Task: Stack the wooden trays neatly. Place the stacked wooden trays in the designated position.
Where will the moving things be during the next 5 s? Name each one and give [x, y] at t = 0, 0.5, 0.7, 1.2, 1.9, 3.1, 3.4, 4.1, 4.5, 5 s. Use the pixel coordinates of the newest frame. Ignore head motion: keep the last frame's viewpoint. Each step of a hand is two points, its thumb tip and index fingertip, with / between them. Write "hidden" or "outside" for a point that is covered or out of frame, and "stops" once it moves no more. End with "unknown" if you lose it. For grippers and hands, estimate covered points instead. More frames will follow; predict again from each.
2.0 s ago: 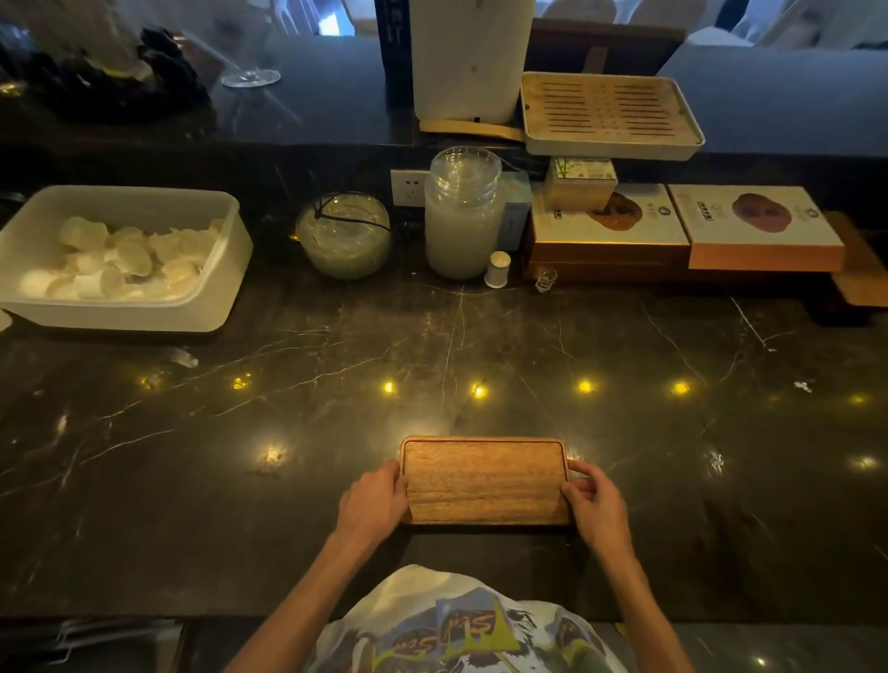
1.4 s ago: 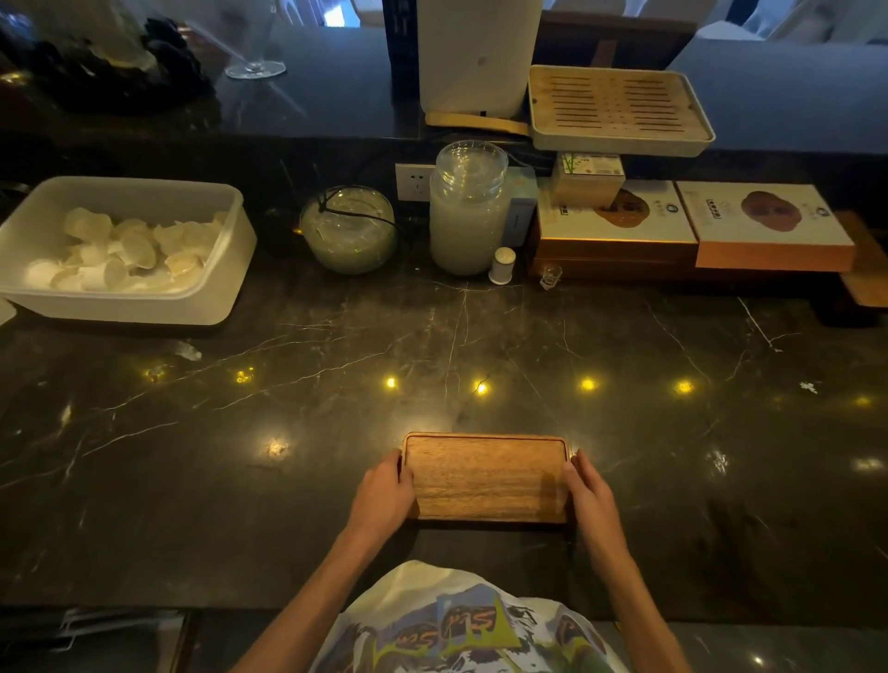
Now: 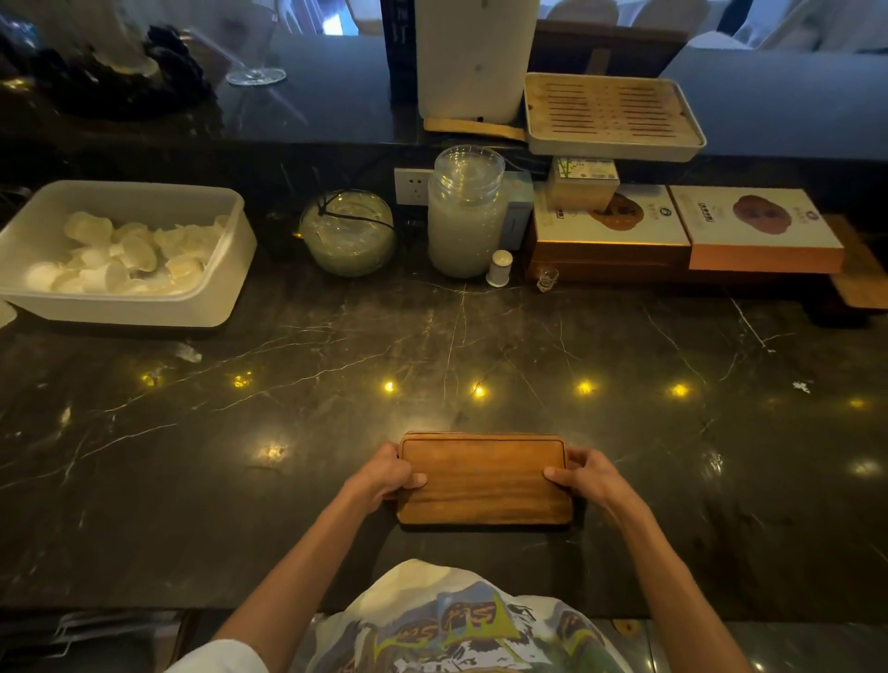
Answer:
stack of wooden trays: [484, 479] [479, 467] [486, 462] [475, 461] [481, 467] [476, 469] [483, 469] [584, 577] outside outside
left hand: [423, 478]/[408, 453] [411, 484]/[406, 459] [430, 481]/[428, 444] [454, 476]/[443, 443] [446, 480]/[443, 446] [426, 496]/[411, 452] [424, 459]/[410, 429] [574, 557]/[537, 513] outside outside
right hand: [544, 473]/[557, 452] [547, 486]/[549, 451] [547, 481]/[549, 447] [461, 499]/[483, 418] [520, 487]/[523, 439] [523, 490]/[534, 452] [536, 496]/[543, 448] [577, 669]/[617, 635] outside outside

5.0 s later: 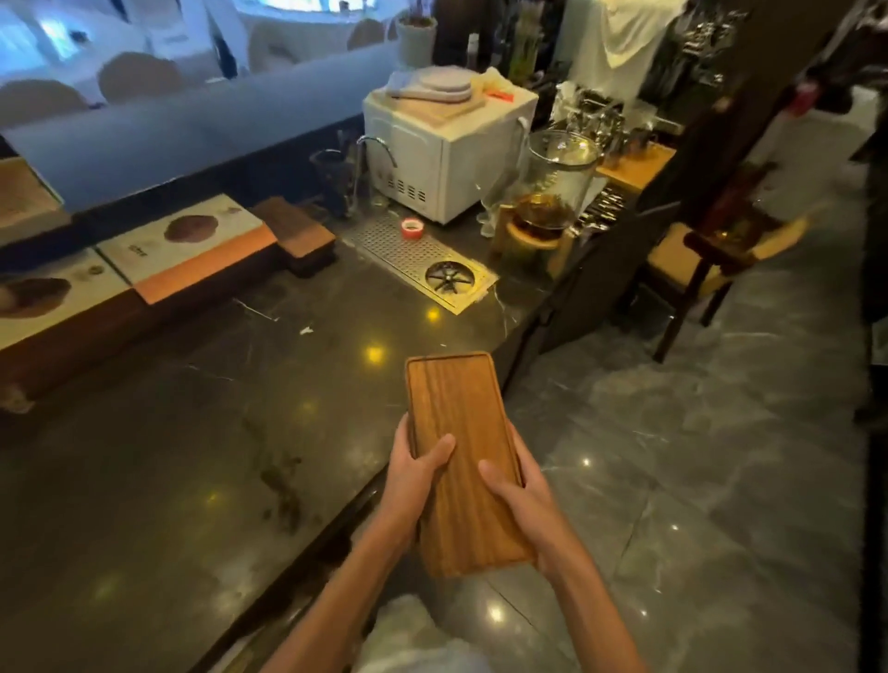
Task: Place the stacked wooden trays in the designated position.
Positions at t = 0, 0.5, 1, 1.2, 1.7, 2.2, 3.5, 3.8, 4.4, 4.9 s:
stack of wooden trays: [466, 461] [408, 269] [347, 227] [327, 211] [292, 211] [288, 212] stops
left hand: [455, 437]/[425, 408] [394, 280]/[379, 278] [337, 230]/[320, 247] [324, 215]/[305, 226] [299, 230]/[283, 236] [298, 234]/[287, 242] [285, 234]/[280, 233] [284, 234]/[280, 231] [289, 224]/[283, 237] [288, 220]/[280, 241]
right hand: [474, 463]/[497, 420] [417, 272]/[433, 242] [354, 220]/[355, 219] [336, 208]/[337, 213] [300, 210]/[302, 206] [296, 208]/[297, 201] [303, 198]/[294, 209] [303, 196]/[296, 207] [289, 192]/[281, 203] [277, 190]/[282, 206]

